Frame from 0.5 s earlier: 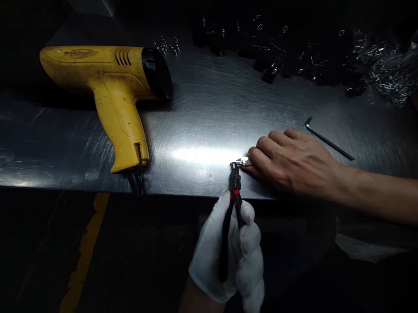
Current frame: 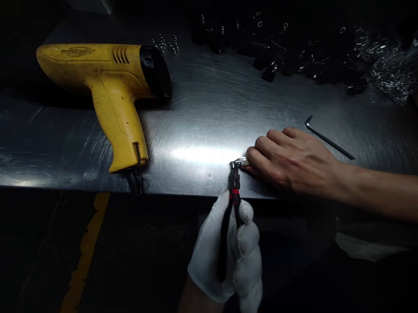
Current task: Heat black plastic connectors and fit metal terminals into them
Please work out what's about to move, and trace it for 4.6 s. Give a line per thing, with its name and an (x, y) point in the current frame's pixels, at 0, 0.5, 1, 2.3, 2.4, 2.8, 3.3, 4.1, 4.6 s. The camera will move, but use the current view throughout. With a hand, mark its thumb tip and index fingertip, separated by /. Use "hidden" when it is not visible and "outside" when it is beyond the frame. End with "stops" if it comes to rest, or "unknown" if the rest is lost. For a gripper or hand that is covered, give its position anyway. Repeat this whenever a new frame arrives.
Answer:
left hand: (227, 201)/(248, 216) (228, 200)/(250, 216) (234, 196)/(262, 214) (233, 193)/(262, 217) (232, 194)/(261, 217) (230, 191)/(261, 219) (229, 192)/(260, 220) (231, 192)/(261, 217) (238, 191)/(263, 215)
right hand: (255, 162)/(257, 158) (252, 162)/(259, 157) (251, 163)/(283, 183) (244, 162)/(276, 181) (242, 162)/(276, 181) (247, 167)/(273, 183) (245, 168)/(271, 185) (248, 162)/(285, 187) (249, 161)/(280, 184)

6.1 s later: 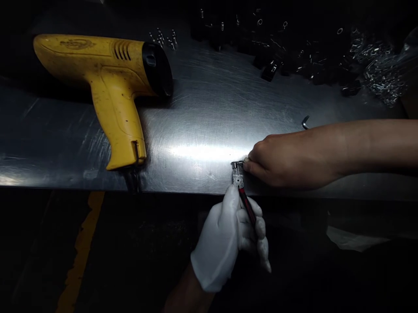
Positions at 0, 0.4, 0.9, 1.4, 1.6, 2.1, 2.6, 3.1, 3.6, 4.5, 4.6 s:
black and red cutting pliers: (240, 192) (240, 191) (238, 192) (231, 197) (230, 198) (233, 197) (232, 197) (232, 198) (230, 199) (221, 199) (220, 200)
beige-handled bent-nose pliers: hidden (248, 163) (249, 162) (251, 159) (248, 163) (245, 164) (245, 164) (246, 164) (247, 165) (265, 167) (260, 159)
small metal terminal: (235, 164) (235, 163) (235, 164) (228, 166) (227, 167) (229, 168) (230, 168) (230, 168) (228, 169) (215, 169) (215, 169)
left hand: (236, 185)/(261, 214) (237, 186)/(262, 214) (232, 188)/(258, 212) (221, 199)/(244, 219) (220, 200)/(241, 222) (223, 196)/(249, 218) (224, 196)/(250, 216) (224, 196)/(249, 219) (221, 199)/(243, 222) (213, 197)/(237, 220) (212, 198)/(233, 224)

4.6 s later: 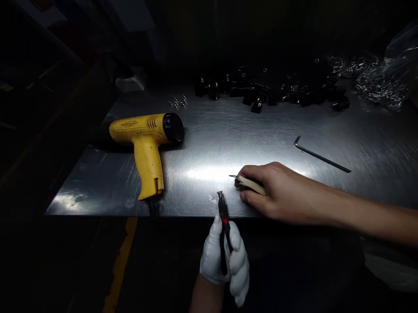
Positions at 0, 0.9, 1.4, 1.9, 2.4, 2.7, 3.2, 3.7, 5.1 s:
black and red cutting pliers: (225, 222) (226, 225) (222, 218) (243, 226) (244, 224) stops
beige-handled bent-nose pliers: (249, 184) (230, 178) (249, 174) (264, 212) (258, 213) (259, 214) (259, 213) (260, 213) (264, 213)
small metal terminal: (220, 193) (222, 196) (216, 191) (234, 201) (236, 201) (237, 201) (237, 201) (237, 201) (242, 202)
left hand: (220, 220)/(235, 245) (221, 220)/(230, 252) (215, 218)/(241, 236) (239, 227)/(264, 242) (241, 223)/(266, 228) (243, 225)/(261, 224) (245, 225)/(264, 232) (244, 223)/(265, 239) (253, 228)/(260, 225)
right hand: (244, 195)/(250, 201) (222, 192)/(221, 193) (237, 183)/(240, 192) (263, 220)/(269, 229) (254, 218)/(256, 224) (255, 219)/(254, 223) (257, 219)/(253, 223) (258, 218)/(257, 223) (268, 226)/(266, 234)

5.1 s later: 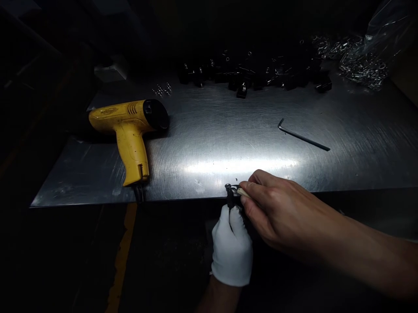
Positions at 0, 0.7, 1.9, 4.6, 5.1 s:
beige-handled bent-nose pliers: (244, 192) (242, 191) (257, 171) (259, 153) (259, 153)
left hand: (238, 210)/(245, 207) (235, 208)/(240, 211) (232, 211)/(232, 214) unknown
right hand: (247, 203)/(246, 211) (252, 207)/(242, 198) (254, 174)/(254, 188) (152, 90)/(156, 84) (147, 74)/(150, 66)

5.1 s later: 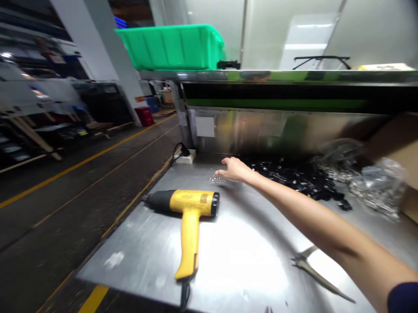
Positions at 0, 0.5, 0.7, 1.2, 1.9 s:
black and red cutting pliers: hidden (261, 226) (254, 196) (245, 175) hidden
right hand: (220, 171)/(222, 165) (326, 215)/(319, 216) (333, 218)/(322, 218) (336, 219)/(324, 220) (341, 219)/(327, 219)

